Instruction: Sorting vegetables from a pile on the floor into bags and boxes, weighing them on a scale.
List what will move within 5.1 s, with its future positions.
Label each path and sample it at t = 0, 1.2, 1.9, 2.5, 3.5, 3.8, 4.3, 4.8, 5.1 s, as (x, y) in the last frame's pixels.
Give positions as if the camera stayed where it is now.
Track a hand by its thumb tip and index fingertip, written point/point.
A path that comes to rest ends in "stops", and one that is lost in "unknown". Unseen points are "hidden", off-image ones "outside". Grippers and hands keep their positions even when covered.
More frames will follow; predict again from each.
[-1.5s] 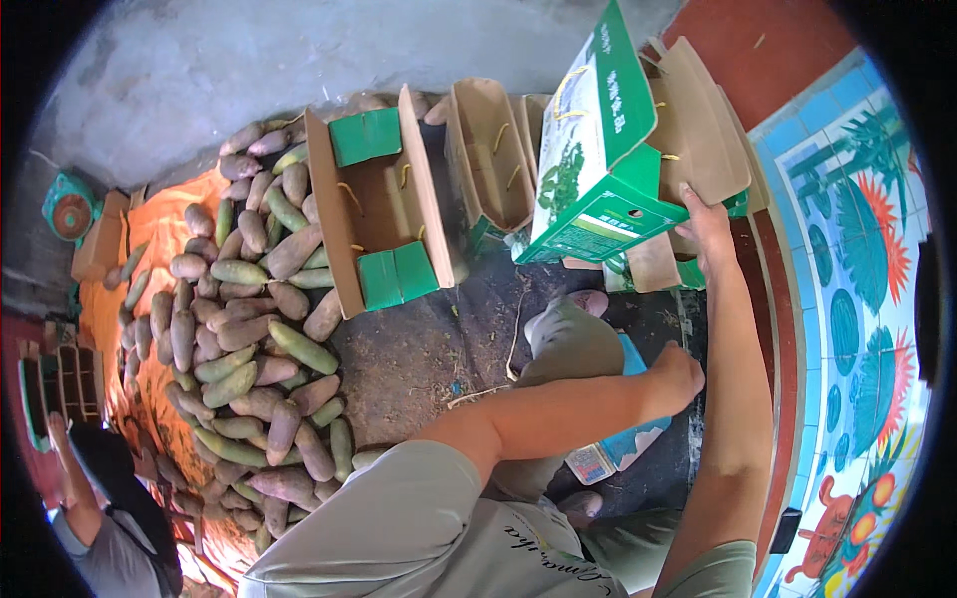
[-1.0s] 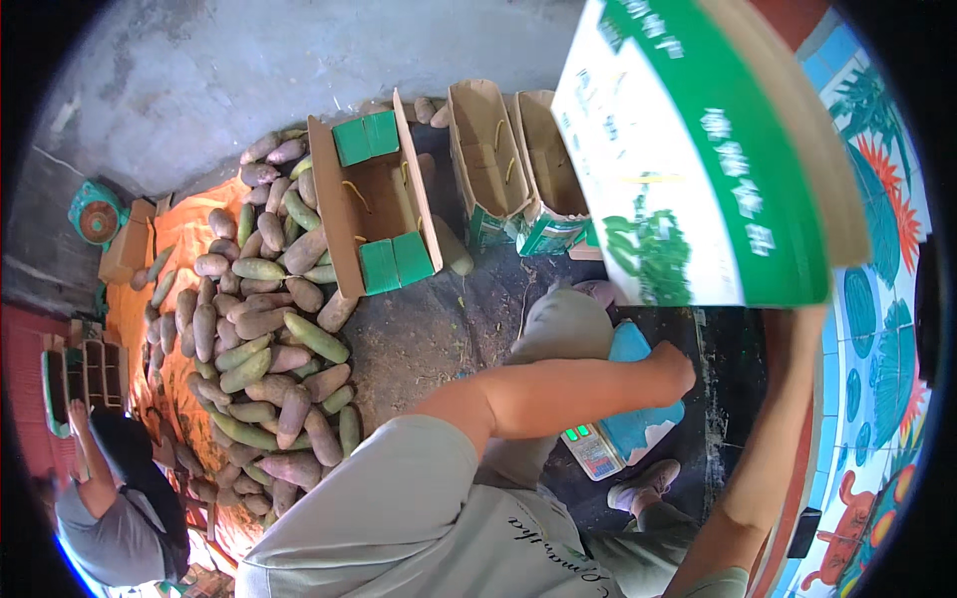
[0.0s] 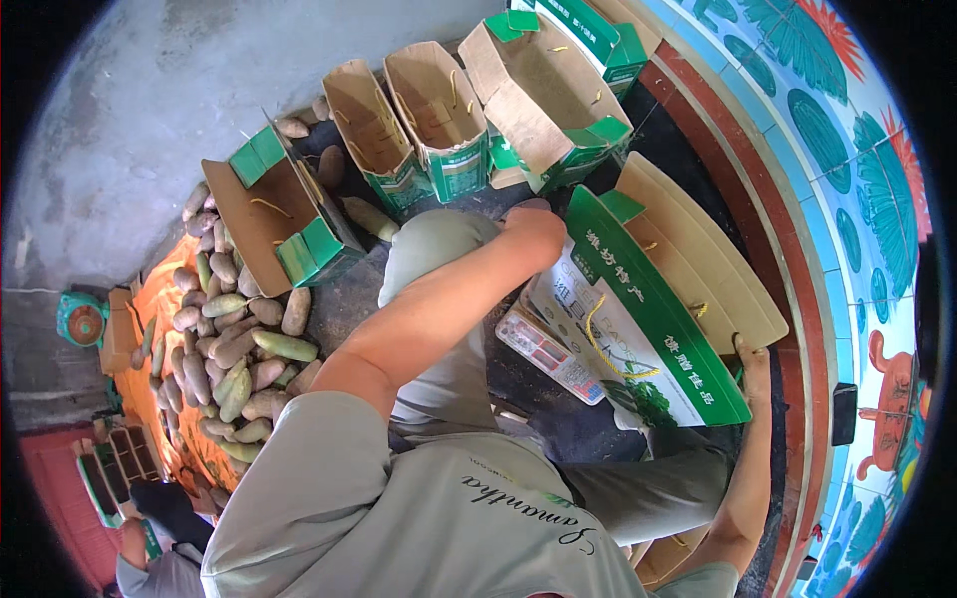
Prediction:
green and white cardboard box with yellow handles: (658, 306) (654, 304) (660, 305) (651, 328) (646, 310) (636, 296) (635, 290) (638, 284) (645, 288)
olive-green sweet potato: (371, 220) (371, 220) (371, 220) (345, 224) (414, 309) (406, 247) (606, 259) (643, 312) hidden
left hand: (556, 256)/(549, 239) (563, 283)/(565, 277) (455, 182)/(452, 184) (399, 241)/(375, 222) (418, 326)/(419, 304) (401, 271)/(401, 244) (567, 267)/(595, 228) (651, 296)/(660, 286) (645, 307)/(653, 306)
right hand: (742, 338)/(740, 328) (741, 341)/(752, 316) (730, 352)/(741, 330) (722, 361)/(737, 342) (719, 350)/(721, 330) (716, 350)/(715, 326) (714, 339)/(713, 320) stops

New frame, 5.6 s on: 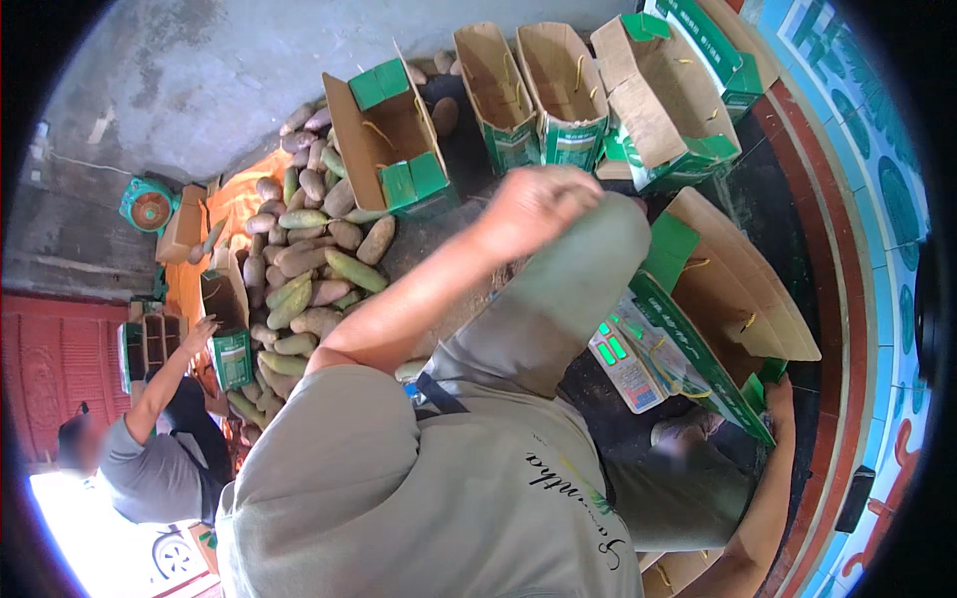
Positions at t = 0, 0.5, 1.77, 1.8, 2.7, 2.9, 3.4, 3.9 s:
green and white cardboard box with yellow handles: (715, 321) (721, 336) (745, 341) (744, 339) (714, 326) (713, 317) stops
pale green sweet potato: (413, 369) (413, 369) (474, 336) (475, 334) (743, 283) (731, 335) hidden hidden
left hand: (588, 200)/(593, 199) (405, 342)/(406, 341) (464, 370)/(454, 348) (463, 367)/(452, 345) (695, 274)/(712, 233) (722, 322)/(733, 296) (635, 202)/(643, 196) (438, 323)/(433, 316)

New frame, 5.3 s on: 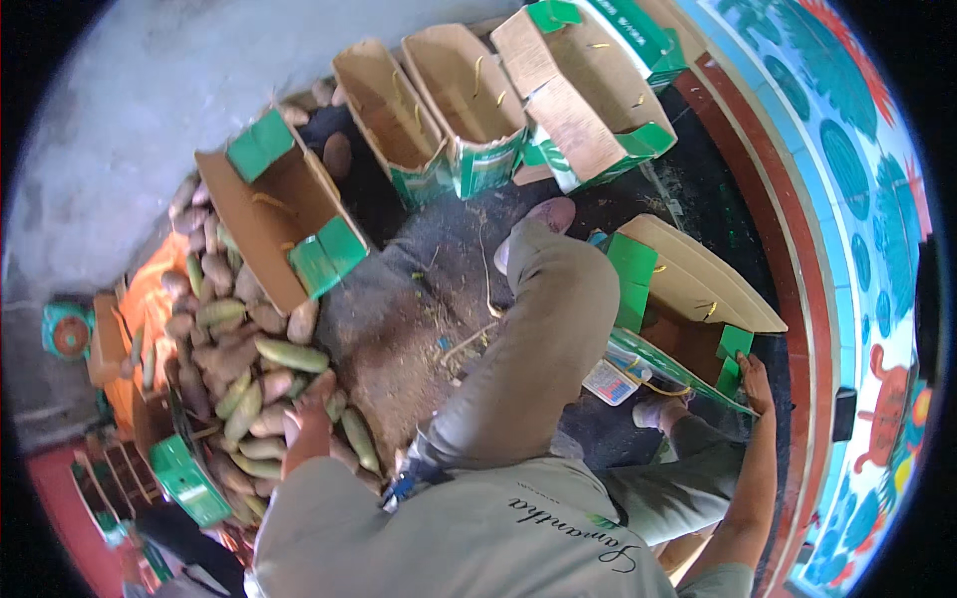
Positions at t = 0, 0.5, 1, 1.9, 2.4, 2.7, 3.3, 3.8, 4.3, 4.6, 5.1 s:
green and white cardboard box with yellow handles: (688, 317) (680, 319) (666, 310) (656, 298) (649, 288) (649, 289) (660, 299) (663, 303) stops
reddish-purple sweet potato: (341, 454) (341, 454) (342, 440) (663, 271) (663, 333) stops
left hand: (325, 409)/(318, 387) (315, 432)/(296, 411) (337, 425)/(320, 396) (691, 304)/(692, 251) (443, 259)/(448, 242) (353, 349)/(345, 344) (356, 389)/(347, 376) (361, 414)/(351, 394) (366, 430)/(358, 406) (358, 434)/(361, 413) (358, 424)/(355, 408)
right hand: (745, 354)/(742, 368) (743, 355)/(740, 368) (735, 351)/(734, 358) (726, 342)/(728, 350) (726, 337)/(728, 340) (725, 343)/(726, 345) (732, 347)/(733, 349) (743, 349)/(737, 351) (740, 353)/(736, 356) stops

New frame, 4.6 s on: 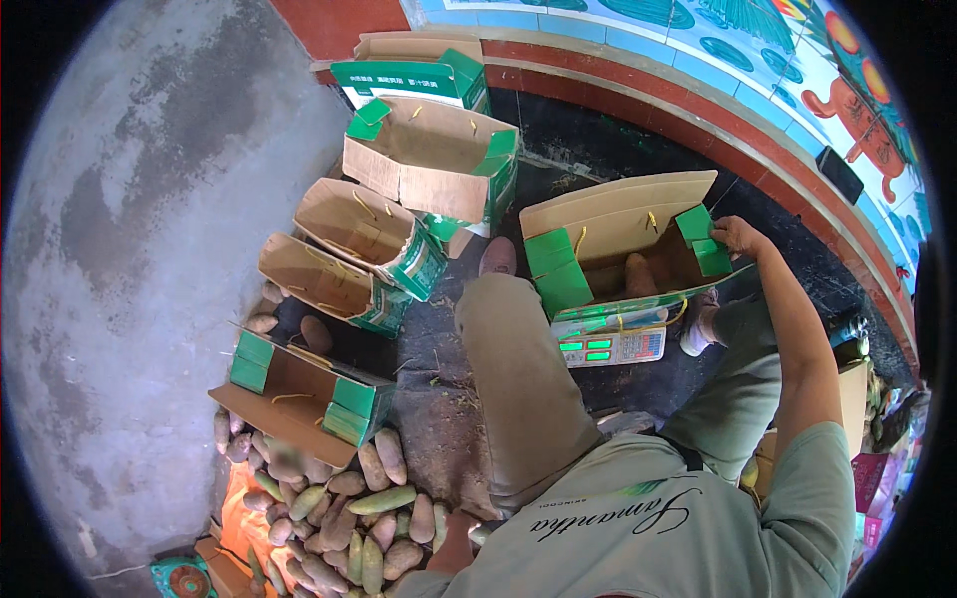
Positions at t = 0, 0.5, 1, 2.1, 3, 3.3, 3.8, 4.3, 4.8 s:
green and white cardboard box with yellow handles: (625, 254) (626, 257) (623, 257) (605, 253) (611, 246) (606, 249) (611, 249) (617, 246) (622, 247)
long yellow-green sweet potato: hidden hidden hidden (418, 454) (598, 245) (618, 257) stops
left hand: (481, 534)/(473, 517) (477, 526)/(467, 516) (487, 518)/(479, 507) (429, 452)/(408, 443) (589, 250)/(571, 223) (455, 295)/(442, 268) (423, 491)/(416, 488) (429, 515)/(421, 513) (426, 530)/(418, 529)
right hand: (716, 235)/(717, 239) (715, 232)/(717, 241) (715, 234)/(716, 240) (696, 235)/(709, 242) (691, 234)/(702, 241) (692, 236)/(704, 243) (699, 233)/(705, 232) (713, 224)/(712, 226) (718, 227)/(717, 230)

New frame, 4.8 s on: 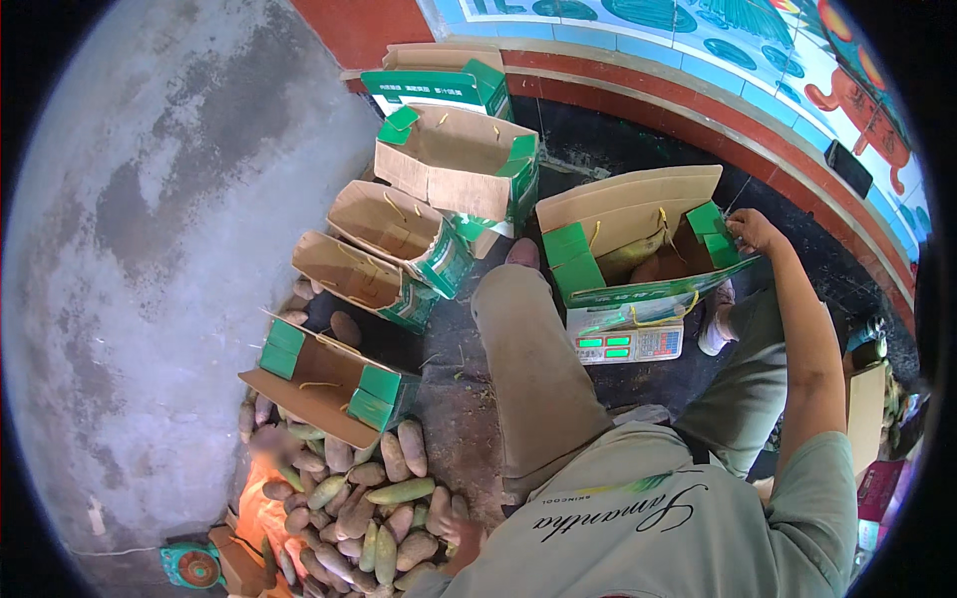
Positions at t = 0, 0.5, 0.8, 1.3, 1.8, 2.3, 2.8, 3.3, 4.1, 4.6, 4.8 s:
thick brown sweet potato: hidden hidden hidden hidden hidden hidden hidden (482, 483) (461, 477) (380, 325) (499, 245)
left hand: (443, 524)/(435, 523) (428, 534)/(419, 533) (426, 538)/(418, 538) (434, 538)/(423, 535) (443, 543)/(431, 536) (446, 545)/(437, 540) (451, 556)/(441, 536) (477, 483)/(471, 481) (481, 456)/(459, 441) (410, 352)/(354, 334) (524, 267)/(479, 226)
right hand: (731, 225)/(730, 229) (733, 228)/(734, 232) (734, 230)/(735, 233) (743, 236)/(745, 237) (739, 238)/(740, 237) (743, 240)/(743, 238) (741, 242)/(744, 240) (731, 246)/(737, 243) (724, 253)/(733, 245) stops

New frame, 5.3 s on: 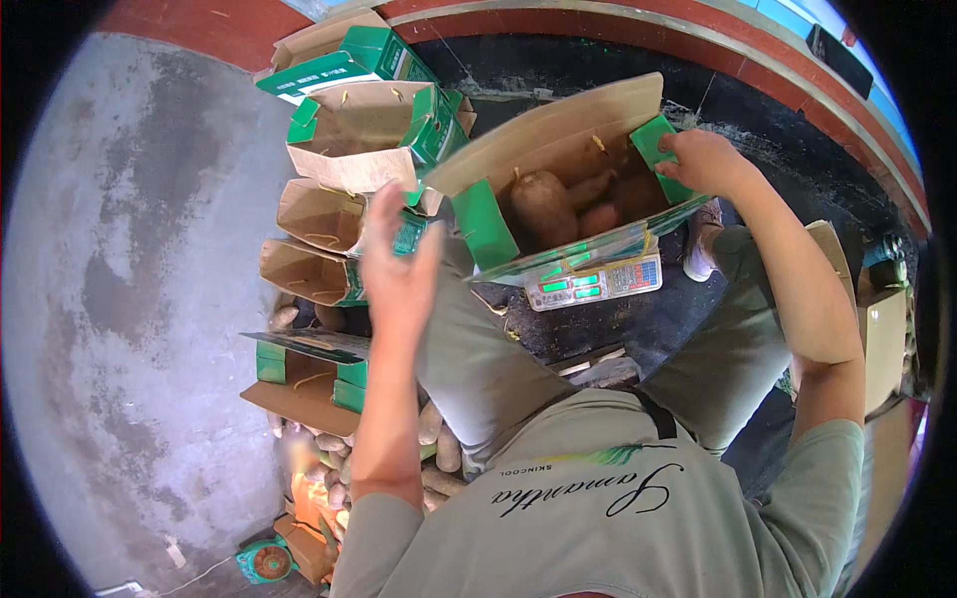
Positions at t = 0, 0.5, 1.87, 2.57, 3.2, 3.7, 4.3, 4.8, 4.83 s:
green and white cardboard box with yellow handles: (565, 187) (562, 194) (549, 202) (559, 185) (580, 190) (595, 189) (601, 187) (581, 189) (582, 188)
tapered pinkish-brown sweet potato: (449, 448) (449, 448) (441, 422) (374, 340) (486, 195) hidden hidden hidden hidden
left hand: (437, 231)/(394, 189) (436, 401)/(426, 399) (460, 416)/(435, 407) (382, 361)/(369, 355) (460, 228)/(435, 184) (409, 228)/(400, 200) (384, 346)/(378, 340) (460, 366)/(446, 355) (460, 369)/(447, 358)
right hand: (667, 170)/(673, 152) (632, 181)/(639, 166) (626, 156)/(629, 149) (624, 186)/(631, 177) (608, 208)/(620, 199) (614, 216)/(624, 207) (612, 224)/(615, 210) stops

